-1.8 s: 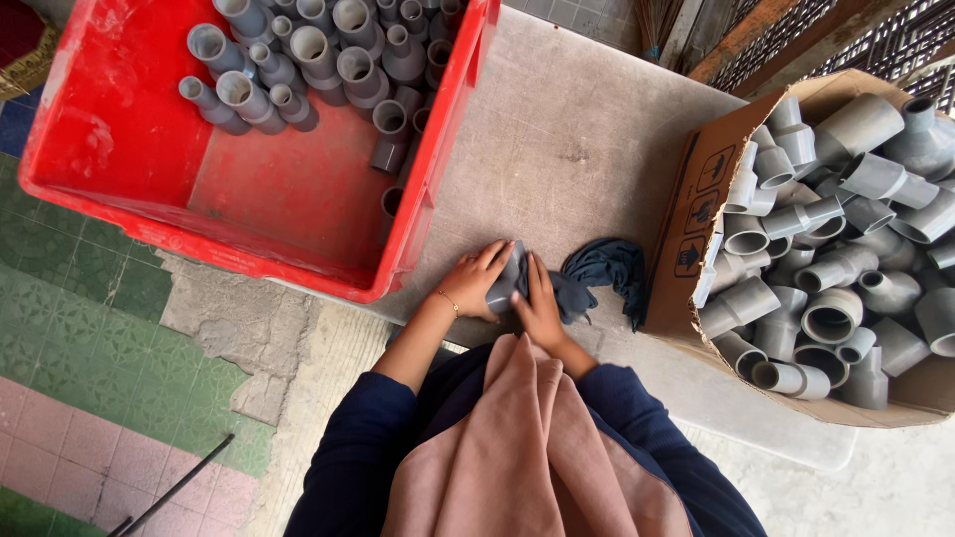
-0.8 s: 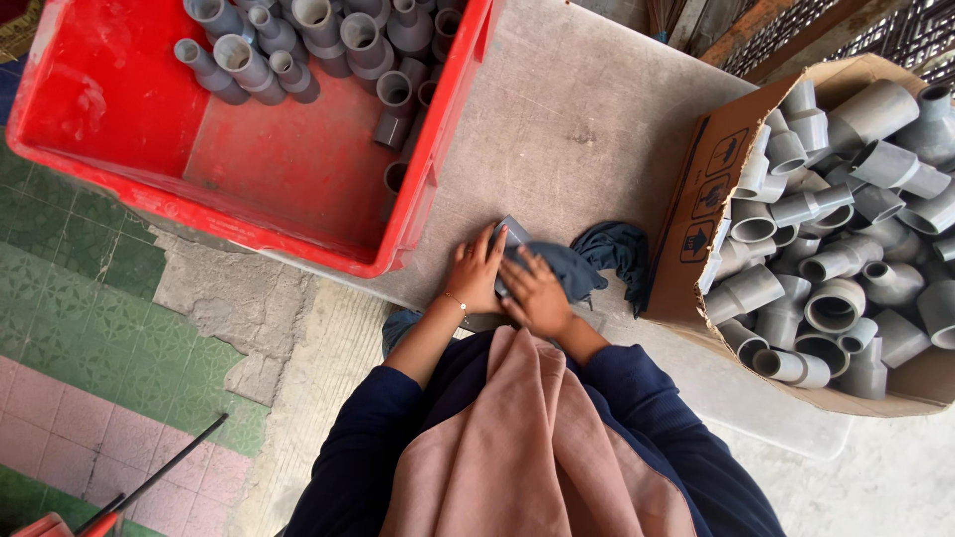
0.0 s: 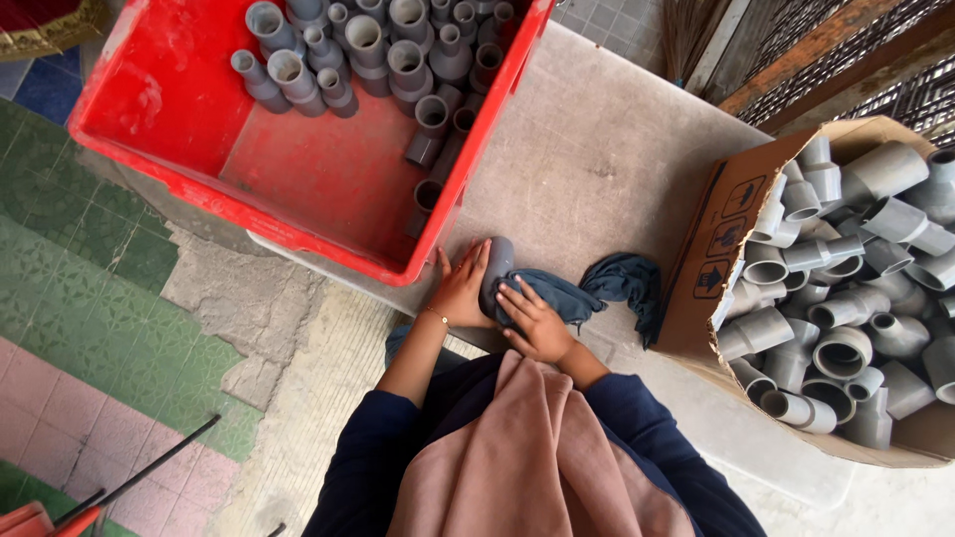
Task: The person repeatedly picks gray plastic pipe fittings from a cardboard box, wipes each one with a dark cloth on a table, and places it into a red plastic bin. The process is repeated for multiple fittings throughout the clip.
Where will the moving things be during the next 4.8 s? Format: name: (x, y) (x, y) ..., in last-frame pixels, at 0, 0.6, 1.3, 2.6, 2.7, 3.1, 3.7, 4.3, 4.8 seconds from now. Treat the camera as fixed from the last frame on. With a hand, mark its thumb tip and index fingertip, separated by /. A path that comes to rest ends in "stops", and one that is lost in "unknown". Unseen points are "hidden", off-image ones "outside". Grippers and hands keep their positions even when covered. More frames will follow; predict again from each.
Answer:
gray elbow pipe fitting: (498, 273) (492, 265) (510, 258) (541, 267) (532, 250) (348, 89) outside outside outside
dark blue cloth: (575, 294) (559, 294) (570, 288) (620, 286) stops
left hand: (500, 331)/(496, 239) (493, 321)/(489, 262) (507, 318)/(523, 253) (533, 291)/(501, 237) (514, 292)/(479, 226) (332, 127)/(289, 54) outside outside outside
right hand: (496, 336)/(490, 296) (491, 351)/(474, 321) (511, 333)/(501, 309) (557, 302)/(581, 263) (548, 284)/(577, 250) (376, 134)/(383, 65) outside outside (338, 8)/outside

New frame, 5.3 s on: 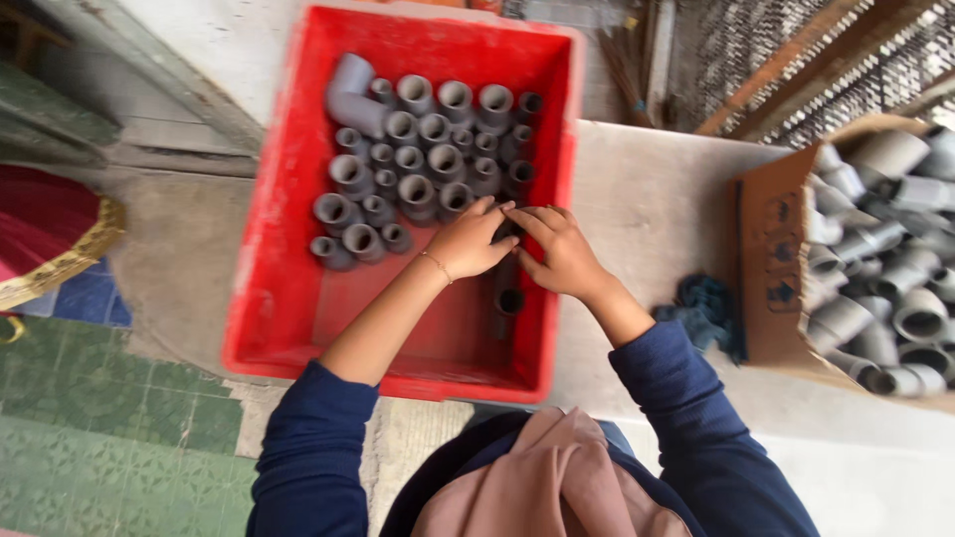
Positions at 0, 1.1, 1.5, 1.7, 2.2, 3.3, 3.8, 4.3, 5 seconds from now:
dark blue cloth: (701, 313) (701, 313) (701, 313) (701, 313) (699, 313) (680, 341) (693, 338) (687, 338) (704, 331)
slim gray reducer fitting: hidden (906, 243) (885, 245) (836, 259) (605, 311) (616, 332) (624, 342) (622, 330) (635, 340)
left hand: (518, 248)/(514, 210) (871, 241)/outside (809, 272)/(904, 218) (781, 283)/(864, 223) (618, 338)/(589, 277) (618, 356)/(605, 301) (629, 362)/(604, 301) (625, 361)/(604, 297) (636, 367)/(611, 297)
right hand: (518, 259)/(507, 217) (846, 260)/(914, 206) (865, 236)/(878, 230) (833, 240)/(844, 234) (645, 345)/(637, 322) (628, 373)/(605, 359) (629, 344)/(605, 320) (618, 364)/(600, 338) (644, 338)/(614, 317)

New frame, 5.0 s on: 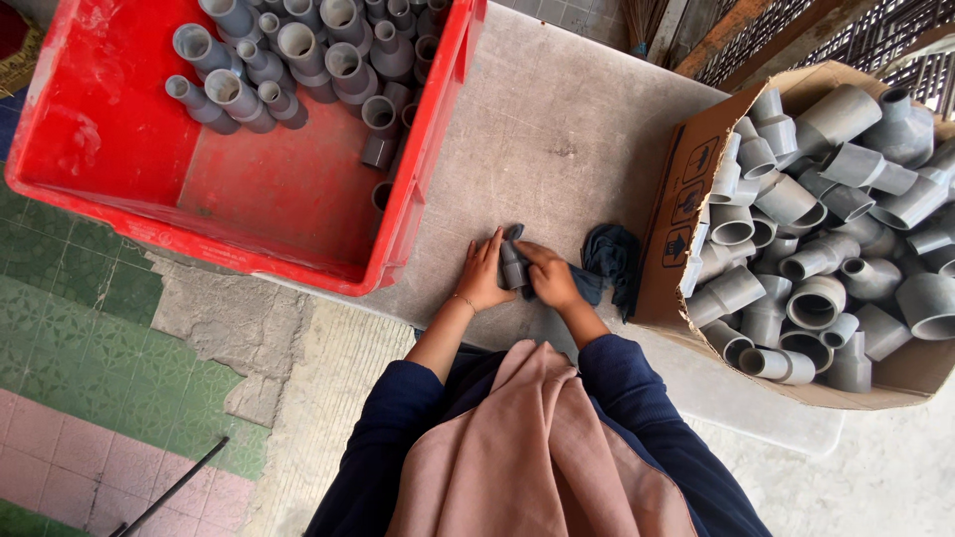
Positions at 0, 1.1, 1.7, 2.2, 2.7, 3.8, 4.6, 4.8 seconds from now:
right hand: (529, 270)/(503, 240) (507, 259)/(505, 231) (544, 286)/(533, 253) (511, 269)/(502, 245) (507, 307)/(501, 271) (542, 273)/(536, 247) (498, 293)/(488, 278) (511, 279)/(512, 264)

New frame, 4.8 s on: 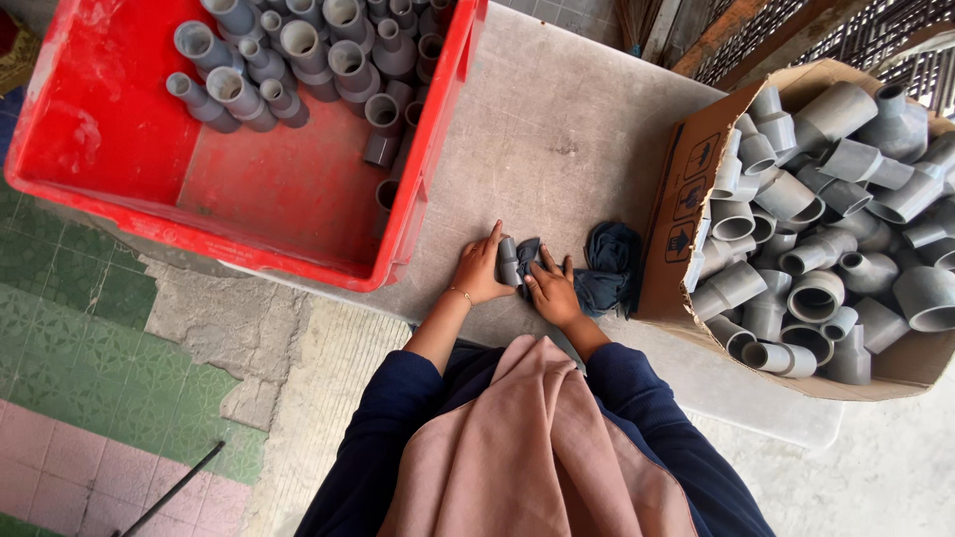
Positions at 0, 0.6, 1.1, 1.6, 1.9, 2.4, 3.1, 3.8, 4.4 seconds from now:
dark blue cloth: (594, 280) (589, 282) (596, 279) (593, 283) (601, 276) (590, 288) (590, 284) (588, 264) (351, 125)
slim gray reducer fitting: (507, 261) (508, 265) (511, 268) (515, 268) (514, 269) (513, 266) (513, 263) (528, 241) (372, 98)
left hand: (520, 295)/(509, 211) (519, 297)/(519, 220) (529, 304)/(514, 223) (525, 306)/(513, 220) (528, 303)/(512, 219) (522, 295)/(519, 221) (523, 288)/(506, 218) (557, 277)/(523, 203) (404, 200)/(378, 107)
right hand: (517, 274)/(517, 259) (499, 288)/(500, 280) (523, 260)/(527, 242) (523, 256)/(515, 236) (529, 263)/(535, 256) (512, 284)/(511, 255) (506, 284)/(511, 243) (570, 255)/(559, 259) (386, 150)/(376, 90)

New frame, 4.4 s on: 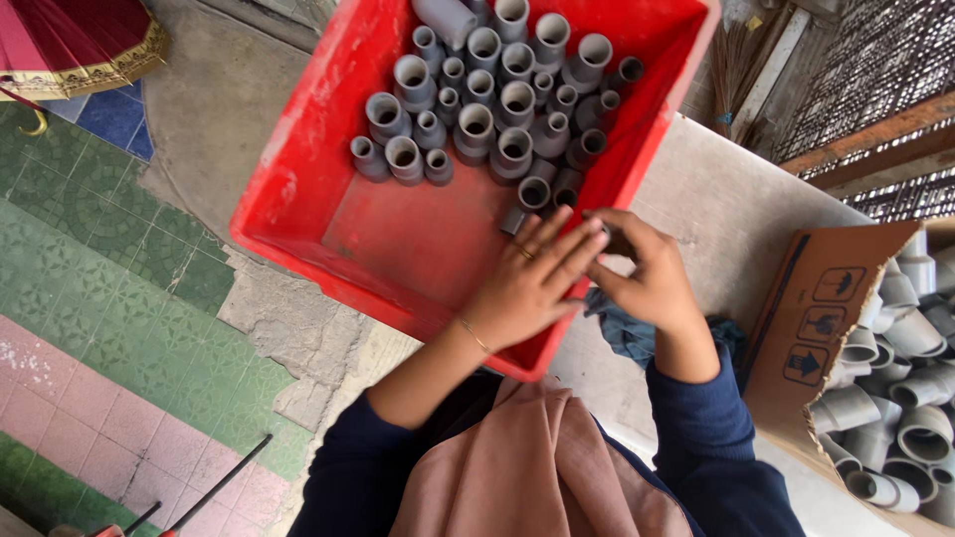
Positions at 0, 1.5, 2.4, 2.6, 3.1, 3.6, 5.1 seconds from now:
dark blue cloth: (634, 334) (634, 334) (634, 334) (634, 334) (634, 334) (634, 334) (737, 406)
slim gray reducer fitting: (597, 234) (472, 173) stops
wider gray reducer fitting: outside outside outside outside outside (859, 346) (596, 328)
left hand: (582, 310)/(608, 249) (449, 220)/(470, 204) (824, 283)/(824, 260) outside (954, 312)/outside (815, 367)/(926, 321) (608, 360)/(608, 299)
right hand: (582, 269)/(590, 219) (486, 186)/(483, 170) (850, 281)/(864, 265) outside (950, 335)/outside (852, 390)/outside (592, 361)/(602, 324)

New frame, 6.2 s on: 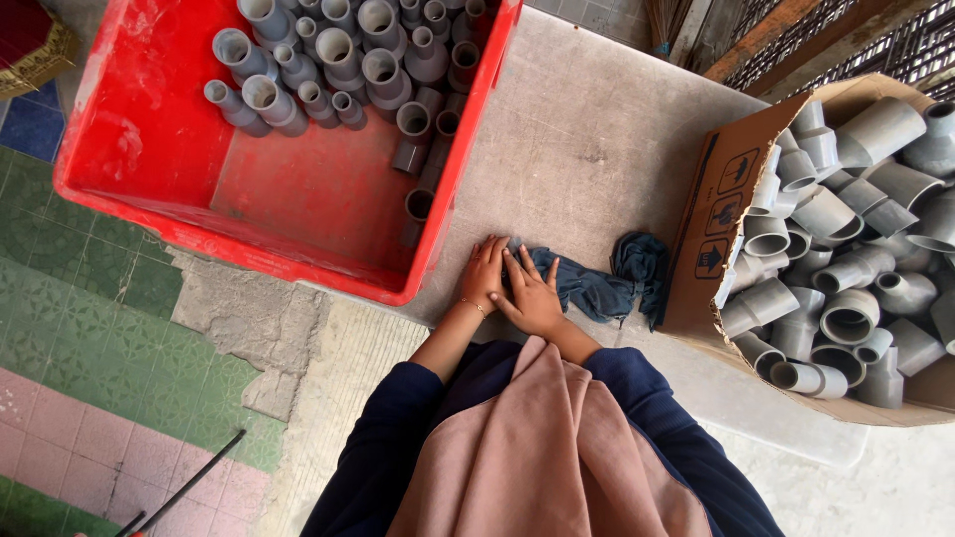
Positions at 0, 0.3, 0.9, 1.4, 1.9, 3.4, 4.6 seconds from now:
wider gray reducer fitting: (509, 257) (514, 261) (517, 265) (523, 271) stops
left hand: (517, 287)/(517, 230) (521, 293)/(521, 232) (522, 299)/(516, 233) (534, 307)/(539, 236) (542, 304)/(549, 233) (534, 309)/(521, 222) (527, 298)/(533, 221)
right hand: (483, 298)/(497, 253) (519, 264)/(503, 252) (527, 267)/(521, 250) (514, 300)/(508, 268) (535, 277)/(526, 265) (534, 292)/(535, 274) (507, 298)/(512, 274)

